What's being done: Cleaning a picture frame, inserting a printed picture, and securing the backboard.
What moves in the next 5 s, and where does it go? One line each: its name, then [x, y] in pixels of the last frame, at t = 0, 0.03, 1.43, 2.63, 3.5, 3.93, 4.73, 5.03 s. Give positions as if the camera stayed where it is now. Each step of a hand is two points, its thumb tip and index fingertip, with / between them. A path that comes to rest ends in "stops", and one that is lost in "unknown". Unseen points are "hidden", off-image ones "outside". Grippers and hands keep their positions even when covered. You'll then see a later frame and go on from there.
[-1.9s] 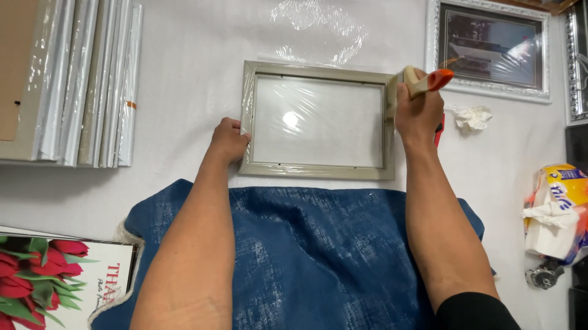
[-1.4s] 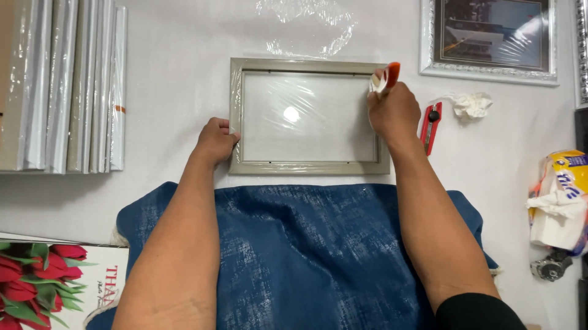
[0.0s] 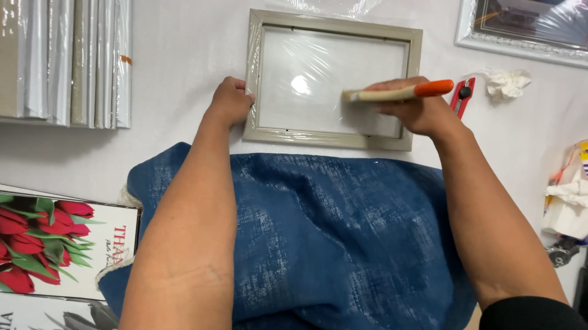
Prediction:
paintbrush with orange-tipped wooden handle: [384, 94] [384, 103] [340, 70] [260, 52] [362, 90] [433, 102] [391, 63] [376, 53]
right hand: [378, 111]/[368, 92] [378, 120]/[365, 101] [324, 92]/[316, 70] [264, 63]/[249, 49] [356, 109]/[353, 88] [432, 112]/[421, 98] [390, 71]/[407, 43] [377, 47]/[379, 25]

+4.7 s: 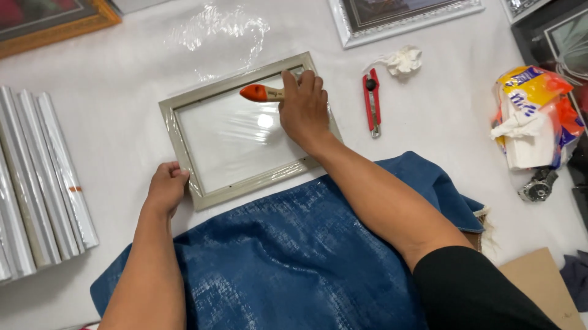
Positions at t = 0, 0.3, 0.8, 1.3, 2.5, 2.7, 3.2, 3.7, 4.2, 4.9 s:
paintbrush with orange-tipped wooden handle: [283, 93] [266, 91] [248, 85] [251, 101] [172, 145] [220, 78] [373, 103] [356, 106] stops
crumpled white tissue: [403, 60] [403, 60] [403, 60] [403, 60] [403, 60] [403, 60] [403, 60] [401, 63] [319, 70] [277, 110]
right hand: [286, 100]/[285, 74] [262, 89]/[252, 72] [245, 88]/[226, 75] [263, 103]/[252, 94] [179, 140]/[168, 138] [223, 85]/[241, 63] [374, 94]/[379, 101] [407, 69]/[403, 64] [328, 63]/[323, 77] [286, 109]/[278, 104]

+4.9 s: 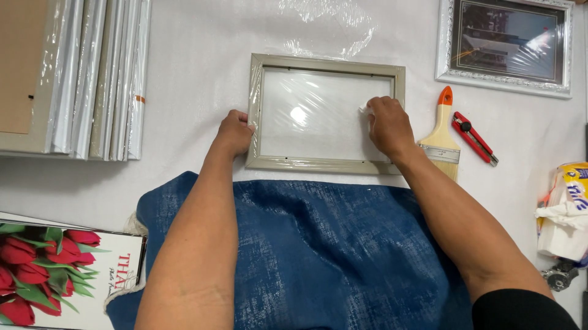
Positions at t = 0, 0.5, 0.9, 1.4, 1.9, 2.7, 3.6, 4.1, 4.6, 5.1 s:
crumpled white tissue: [367, 113] [370, 113] [379, 91] [370, 103] [344, 120] [346, 108] [280, 90] [269, 136] [393, 141] [397, 143]
beige plastic-wrapped picture frame: [326, 115] [325, 114] [325, 114] [326, 113] [327, 111] [329, 114] [332, 115] [332, 117] [334, 123] [340, 125]
right hand: [374, 115]/[369, 107] [377, 114]/[374, 108] [386, 94]/[385, 88] [376, 106]/[374, 99] [350, 122]/[346, 116] [352, 111]/[347, 106] [286, 91]/[282, 86] [276, 140]/[272, 133] [396, 145]/[404, 145] [401, 145]/[408, 146]

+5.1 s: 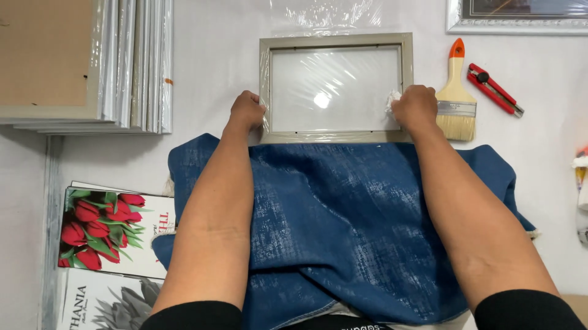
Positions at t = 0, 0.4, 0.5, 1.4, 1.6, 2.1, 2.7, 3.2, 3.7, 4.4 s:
crumpled white tissue: [392, 101] [386, 105] [372, 106] [359, 119] [384, 121] [319, 116] [339, 105] [359, 104] [282, 101] [358, 91]
beige plastic-wrapped picture frame: [336, 90] [335, 95] [333, 91] [330, 96] [330, 94] [325, 93] [329, 93] [331, 93] [330, 93] [332, 86]
right hand: [397, 103]/[405, 103] [390, 110]/[398, 103] [381, 109]/[384, 107] [368, 116]/[370, 116] [389, 122]/[396, 122] [323, 118]/[331, 125] [341, 108]/[350, 104] [365, 107]/[372, 106] [285, 102]/[290, 98] [362, 93]/[370, 89]

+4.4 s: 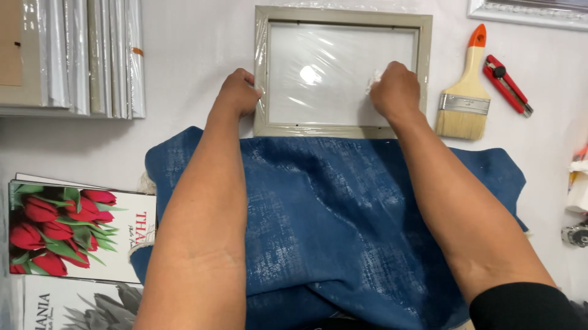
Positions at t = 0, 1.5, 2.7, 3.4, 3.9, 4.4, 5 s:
crumpled white tissue: [373, 82] [276, 70] [319, 45] [303, 35] [272, 69] [282, 80] [289, 93]
right hand: [379, 86]/[388, 82] [281, 66]/[285, 62] [325, 50]/[329, 47] [310, 40]/[311, 37] [278, 73]/[275, 67] [287, 85]/[286, 78] [298, 99]/[296, 94]

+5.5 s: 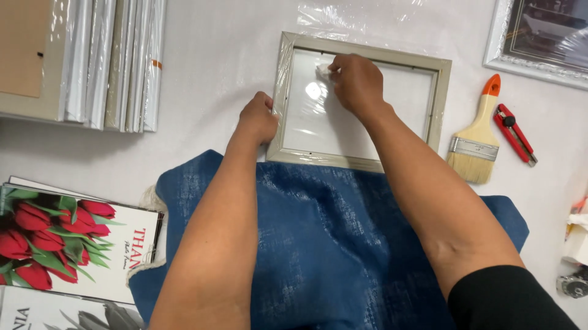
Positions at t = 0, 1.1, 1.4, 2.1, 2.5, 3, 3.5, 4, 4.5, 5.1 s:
crumpled white tissue: [324, 72] [344, 60] [347, 125] [364, 61] [357, 154] [380, 65] [372, 151] [398, 73] [390, 139] [408, 105]
right hand: [337, 81]/[334, 73] [356, 68]/[351, 67] [357, 131]/[352, 130] [376, 68]/[373, 65] [372, 167]/[366, 155] [394, 73]/[389, 67] [385, 162]/[382, 152] [407, 81]/[407, 76] [399, 151]/[398, 140] [413, 112]/[415, 106]

